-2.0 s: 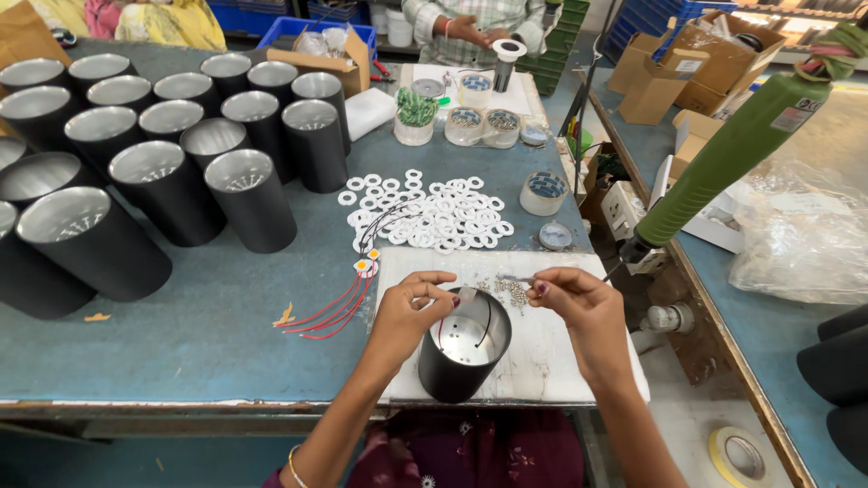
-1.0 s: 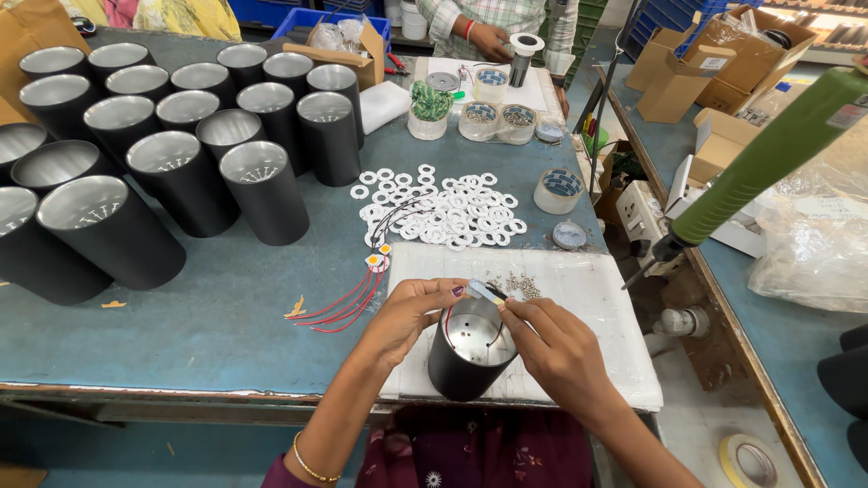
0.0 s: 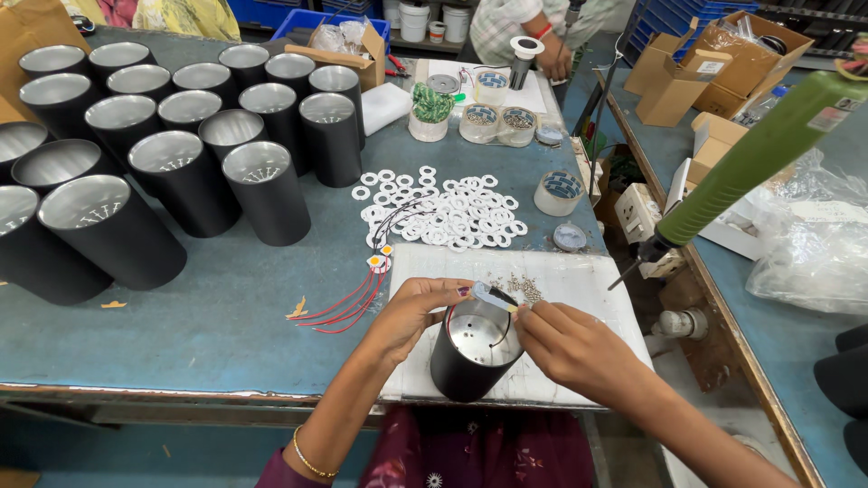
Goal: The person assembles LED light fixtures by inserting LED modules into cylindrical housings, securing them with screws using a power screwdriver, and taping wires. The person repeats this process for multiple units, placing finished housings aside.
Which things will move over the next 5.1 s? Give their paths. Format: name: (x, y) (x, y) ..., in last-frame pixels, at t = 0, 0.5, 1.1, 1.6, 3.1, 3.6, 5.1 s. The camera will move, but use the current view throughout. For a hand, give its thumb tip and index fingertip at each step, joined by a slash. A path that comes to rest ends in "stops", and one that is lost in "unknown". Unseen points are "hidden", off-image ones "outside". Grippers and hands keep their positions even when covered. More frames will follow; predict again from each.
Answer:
black cylindrical housing: (475, 347) (477, 345) (478, 346) (479, 344) (497, 372) (487, 375) (494, 364)
LED module with red and black wires: (481, 290) (480, 291) (484, 305) (485, 312) (496, 358) (483, 367) (484, 367)
left hand: (460, 292)/(474, 289) (459, 298)/(471, 292) (467, 318)/(473, 315) (466, 324)/(474, 320) (458, 375)/(465, 358) (455, 357)/(458, 350) (463, 371)/(469, 354)
right hand: (543, 344)/(525, 320) (558, 277)/(557, 270) (582, 238)/(579, 239) (526, 330)/(518, 312) (516, 368)/(516, 359) (506, 368)/(506, 370) (517, 421)/(509, 384)

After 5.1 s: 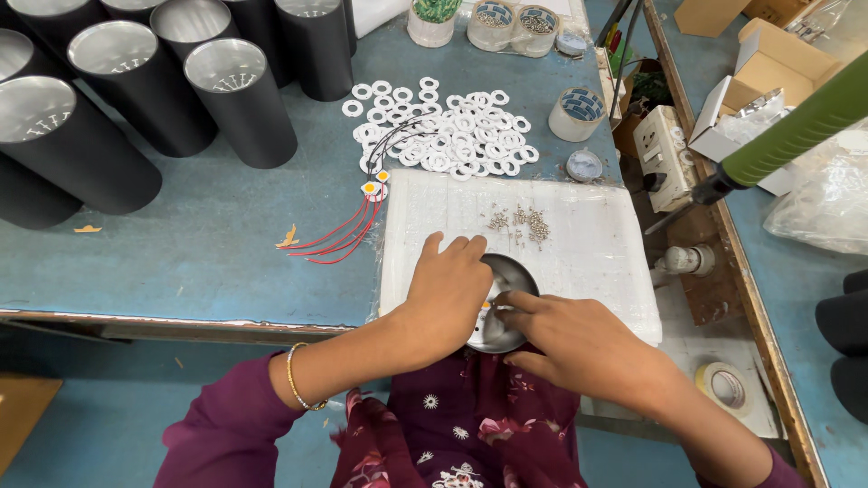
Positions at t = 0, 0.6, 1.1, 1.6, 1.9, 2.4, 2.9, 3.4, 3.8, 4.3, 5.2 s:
black cylindrical housing: (496, 304) (504, 292) (494, 287) (496, 288) (498, 291) (497, 290) (492, 290) (486, 286) (489, 312) (490, 317) (484, 309)
white plastic ring: hidden hidden hidden hidden hidden hidden hidden hidden (497, 180) (469, 169) (478, 306)
left hand: (463, 309)/(470, 292) (473, 301)/(476, 278) (468, 281)/(473, 271) (465, 287)/(469, 277) (468, 297)/(470, 282) (467, 300)/(470, 282) (489, 292)/(491, 264) (476, 344)/(453, 249) (467, 358)/(464, 266) stops
right hand: (518, 362)/(512, 325) (516, 346)/(510, 314) (501, 358)/(503, 308) (493, 367)/(514, 311) (509, 364)/(508, 308) (510, 354)/(494, 300) (527, 344)/(493, 303) (527, 323)/(509, 276) (485, 182)/(483, 167) (463, 175)/(479, 161) (488, 325)/(472, 290)

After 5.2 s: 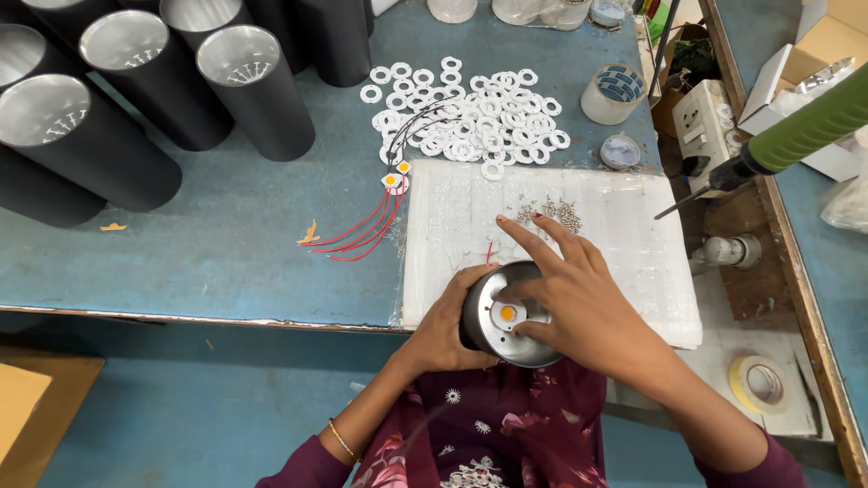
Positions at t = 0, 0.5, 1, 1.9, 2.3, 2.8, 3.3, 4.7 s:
black cylindrical housing: (513, 314) (522, 305) (529, 339) (530, 338) (530, 337) (531, 332) (533, 332) (530, 321)
white plastic ring: (507, 314) (508, 311) (526, 326) hidden hidden hidden hidden hidden
left hand: (498, 363)/(494, 267) (513, 363)/(484, 266) (515, 327)/(519, 317) (506, 324)/(515, 308) (508, 324)/(516, 309) (508, 318)/(515, 305) (509, 316)/(517, 304) (507, 306)/(517, 300)
right hand: (519, 335)/(501, 298) (530, 349)/(529, 303) (505, 368)/(510, 305) (503, 368)/(515, 295) (504, 368)/(516, 295) (505, 369)/(509, 310) (504, 368)/(511, 307) (663, 237)/(665, 228)

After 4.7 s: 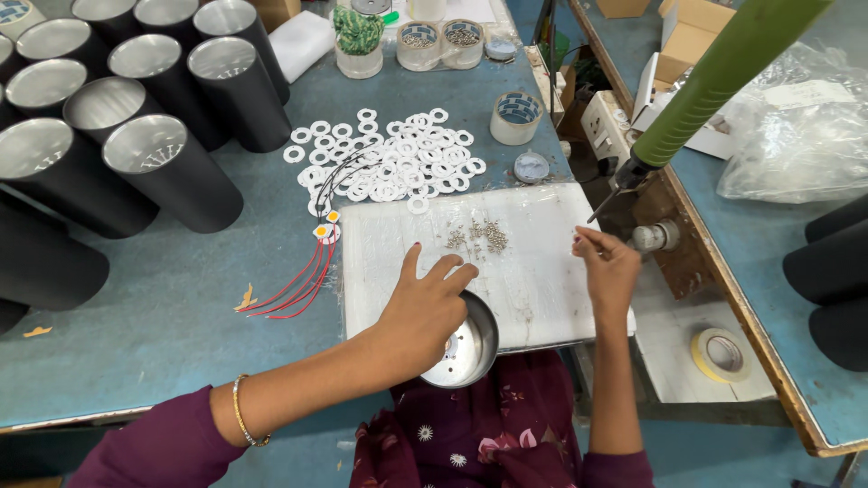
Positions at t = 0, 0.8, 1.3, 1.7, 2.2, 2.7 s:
green power screwdriver: (712, 75) (712, 75) (712, 75) (698, 79) (697, 182) (561, 317)
small screw: (576, 235) (583, 206) (579, 197) (574, 224) (546, 298) hidden
right hand: (578, 237)/(578, 229) (580, 207)/(584, 207) (570, 196)/(583, 205) (583, 216)/(627, 164) (706, 118)/(706, 115) (545, 291)/(577, 268)

